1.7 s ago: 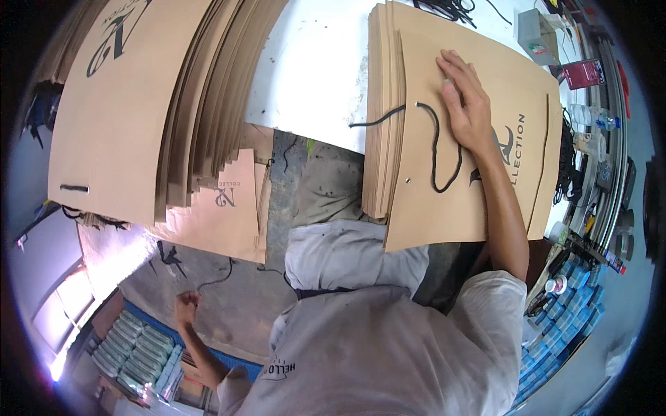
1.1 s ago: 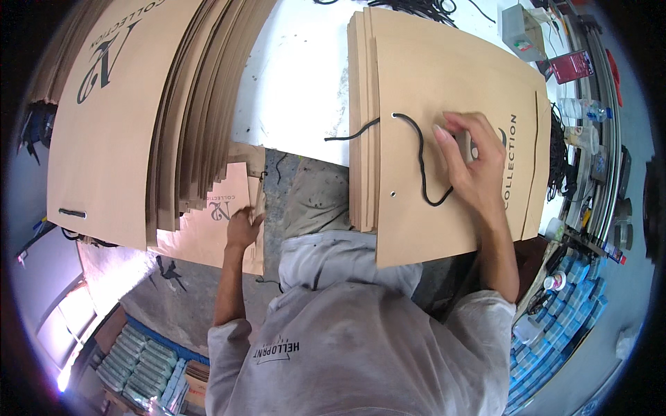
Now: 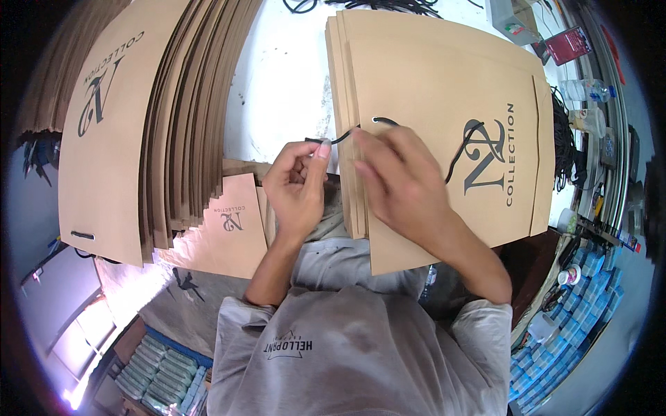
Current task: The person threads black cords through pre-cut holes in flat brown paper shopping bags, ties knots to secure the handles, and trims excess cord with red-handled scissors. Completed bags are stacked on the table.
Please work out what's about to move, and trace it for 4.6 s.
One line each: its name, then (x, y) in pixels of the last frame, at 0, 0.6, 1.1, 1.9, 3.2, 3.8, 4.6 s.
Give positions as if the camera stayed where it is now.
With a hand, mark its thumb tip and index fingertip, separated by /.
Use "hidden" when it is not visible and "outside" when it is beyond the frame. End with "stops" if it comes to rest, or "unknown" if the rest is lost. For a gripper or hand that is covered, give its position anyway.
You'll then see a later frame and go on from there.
black handle cord: (387, 123) (404, 132) (419, 114) (428, 135) (419, 139) (384, 147) (388, 145)
left hand: (325, 153)/(319, 147) (339, 103)/(383, 121) (336, 136)/(335, 130) (330, 160)/(334, 154) (376, 209)/(378, 171) (321, 211)/(321, 200) (347, 216)/(338, 203)
right hand: (370, 165)/(366, 150) (348, 206)/(340, 190) (363, 143)/(358, 136) (369, 153)/(362, 143) (396, 209)/(399, 199) (384, 193)/(400, 166) (356, 228)/(354, 220)

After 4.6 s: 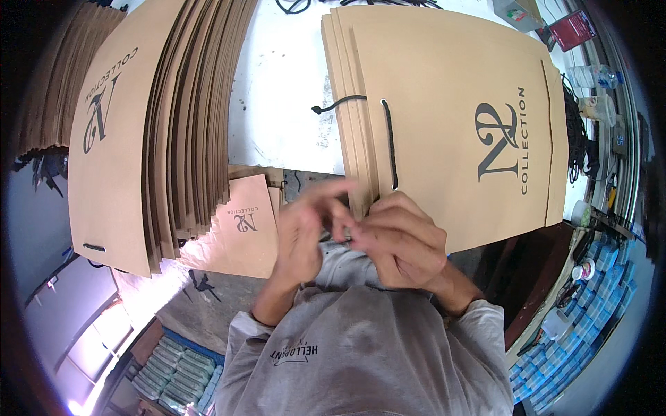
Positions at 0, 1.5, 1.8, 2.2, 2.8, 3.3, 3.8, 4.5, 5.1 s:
brown paper shopping bag: (460, 140) (460, 140) (473, 116) hidden (435, 110) (450, 121) (427, 134) (403, 117) (391, 91)
black handle cord: (391, 144) (365, 139) (379, 127) hidden hidden hidden hidden hidden hidden
black handle cord: hidden hidden hidden hidden (571, 138) (519, 97) (506, 125) (496, 112) (483, 100)
left hand: (352, 219)/(342, 207) (288, 192)/(290, 185) (287, 183)/(281, 164) (224, 166)/(226, 149) (273, 132)/(267, 124) (319, 143)/(298, 116) (302, 146)/(289, 146) (291, 123)/(279, 132) (282, 111)/(271, 107)
right hand: (360, 232)/(357, 225) (431, 101)/(448, 43) (495, 55)/(511, 27) (609, 145)/(619, 131) (570, 136)/(572, 136) (511, 142)/(517, 135) (489, 157)/(492, 142) (481, 142)/(485, 133) (465, 126)/(469, 121)

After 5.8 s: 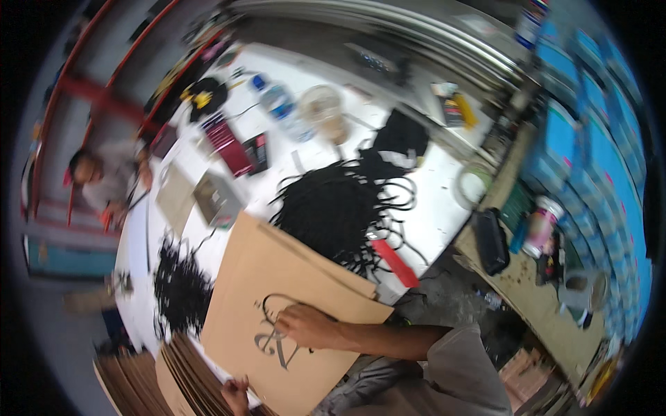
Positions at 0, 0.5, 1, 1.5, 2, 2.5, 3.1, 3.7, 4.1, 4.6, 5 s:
brown paper shopping bag: (286, 317) (292, 322) (290, 317) (282, 320) (278, 344) (278, 359) (278, 359) (272, 352) stops
black handle cord: (276, 296) (283, 292) (281, 294) (274, 291) (253, 311) (249, 373) (253, 371) (269, 356) (262, 365) (271, 366) (272, 384)
left hand: (240, 378)/(237, 385) (252, 379)/(249, 386) (255, 382)/(251, 390) (257, 379)/(251, 388) (255, 377)/(254, 384) (257, 386)/(253, 380) (254, 384)/(247, 377) (252, 394)/(244, 388) (231, 406)/(239, 379) (253, 391)/(245, 384) (239, 404)/(247, 388)
right hand: (287, 335)/(282, 326) (295, 331)/(290, 329) (297, 323)/(283, 318) (294, 314)/(284, 309) (289, 342)/(277, 339) (247, 383)/(246, 381) (248, 382)/(247, 380) (256, 379)/(247, 375) (257, 399)/(253, 399) (246, 385)/(243, 382) (270, 413)/(256, 413)

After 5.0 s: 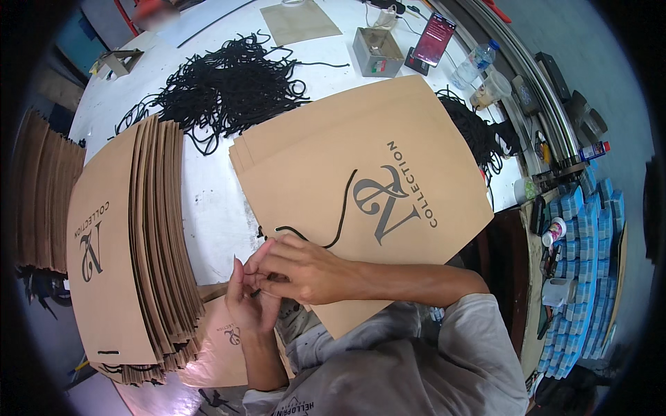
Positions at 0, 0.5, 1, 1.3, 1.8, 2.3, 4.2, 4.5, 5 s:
brown paper shopping bag: (364, 196) (364, 196) (364, 196) (364, 196) (339, 210) (351, 209) (336, 218) stops
black handle cord: (335, 239) (340, 224) (343, 216) (341, 215) (354, 203) (284, 254) (286, 240) (282, 235) (285, 240)
left hand: (230, 259)/(269, 237) (250, 251)/(244, 250) (265, 244)/(260, 232) (249, 257)/(252, 251) (303, 284)/(281, 268) (293, 281)/(290, 263) (282, 284)/(279, 281) (287, 284)/(286, 279) (254, 285)/(245, 273)
right hand: (282, 291)/(262, 284) (267, 246)/(261, 242) (267, 235)/(267, 239) (276, 239)/(268, 237) (393, 175)/(389, 166) (336, 271)/(329, 265) (302, 284)/(295, 279) (304, 277)/(295, 271) (327, 257)/(322, 218)

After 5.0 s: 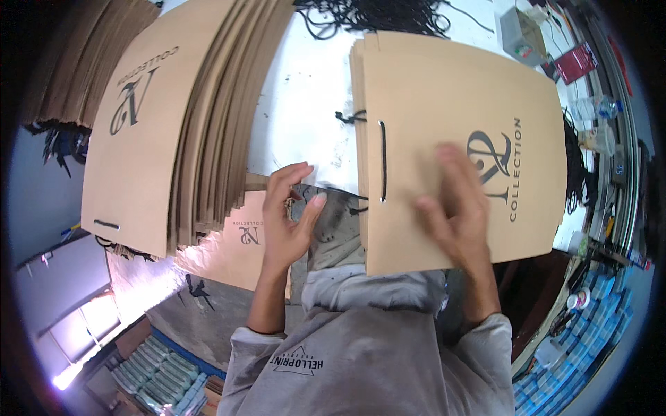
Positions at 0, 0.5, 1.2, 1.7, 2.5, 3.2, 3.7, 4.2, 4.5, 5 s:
brown paper shopping bag: (463, 156) (389, 135) (137, 131) (135, 119) stops
brown paper shopping bag: hidden hidden (465, 130) (465, 130) (482, 153) (473, 145) (460, 151) stops
black handle cord: (383, 161) (295, 282) (99, 225) stops
black handle cord: hidden hidden hidden hidden (471, 171) (479, 211) (388, 187) (450, 184) (466, 179) (460, 182)
left hand: (320, 196)/(314, 177) (247, 277)/(246, 274) (101, 226)/(110, 233) (296, 271)/(284, 285) (403, 131)/(382, 108) (381, 133)/(383, 111) (337, 157)/(335, 141) (355, 144)/(350, 138) (353, 146)/(350, 138) (340, 157)/(344, 153)
right hand: (419, 202)/(435, 158) (568, 256)/(571, 200) (569, 147)/(573, 149) (592, 148)/(594, 140) (462, 93)/(471, 92) (400, 133)/(399, 118) (382, 152)/(380, 128) (379, 140)/(375, 127) (377, 150)/(368, 143) (368, 154)/(359, 149)

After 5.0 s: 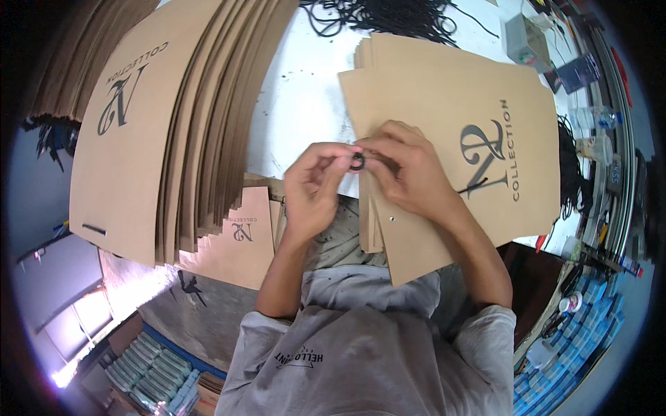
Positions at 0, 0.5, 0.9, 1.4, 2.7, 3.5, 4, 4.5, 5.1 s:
brown paper shopping bag: (453, 164) (453, 164) (457, 160) (457, 160) (458, 147) stops
black handle cord: (463, 189) (417, 145) (420, 128) (419, 139) (376, 146) (373, 148) (364, 151) (355, 162) (344, 175)
left hand: (344, 160)/(348, 155) (341, 186)/(321, 158) (378, 201)/(367, 166) (377, 216)/(374, 173) (354, 206)/(351, 180) (341, 195)/(344, 193) (324, 212)/(323, 209) (304, 181)/(303, 172) (312, 172)/(310, 166)
right hand: (373, 157)/(364, 151) (488, 191)/(486, 170) (421, 209)/(424, 196) (398, 215)/(402, 209) (371, 194)/(368, 183) (369, 206)/(368, 196) (361, 219)/(357, 206) (530, 82)/(540, 73) (575, 63)/(594, 70)

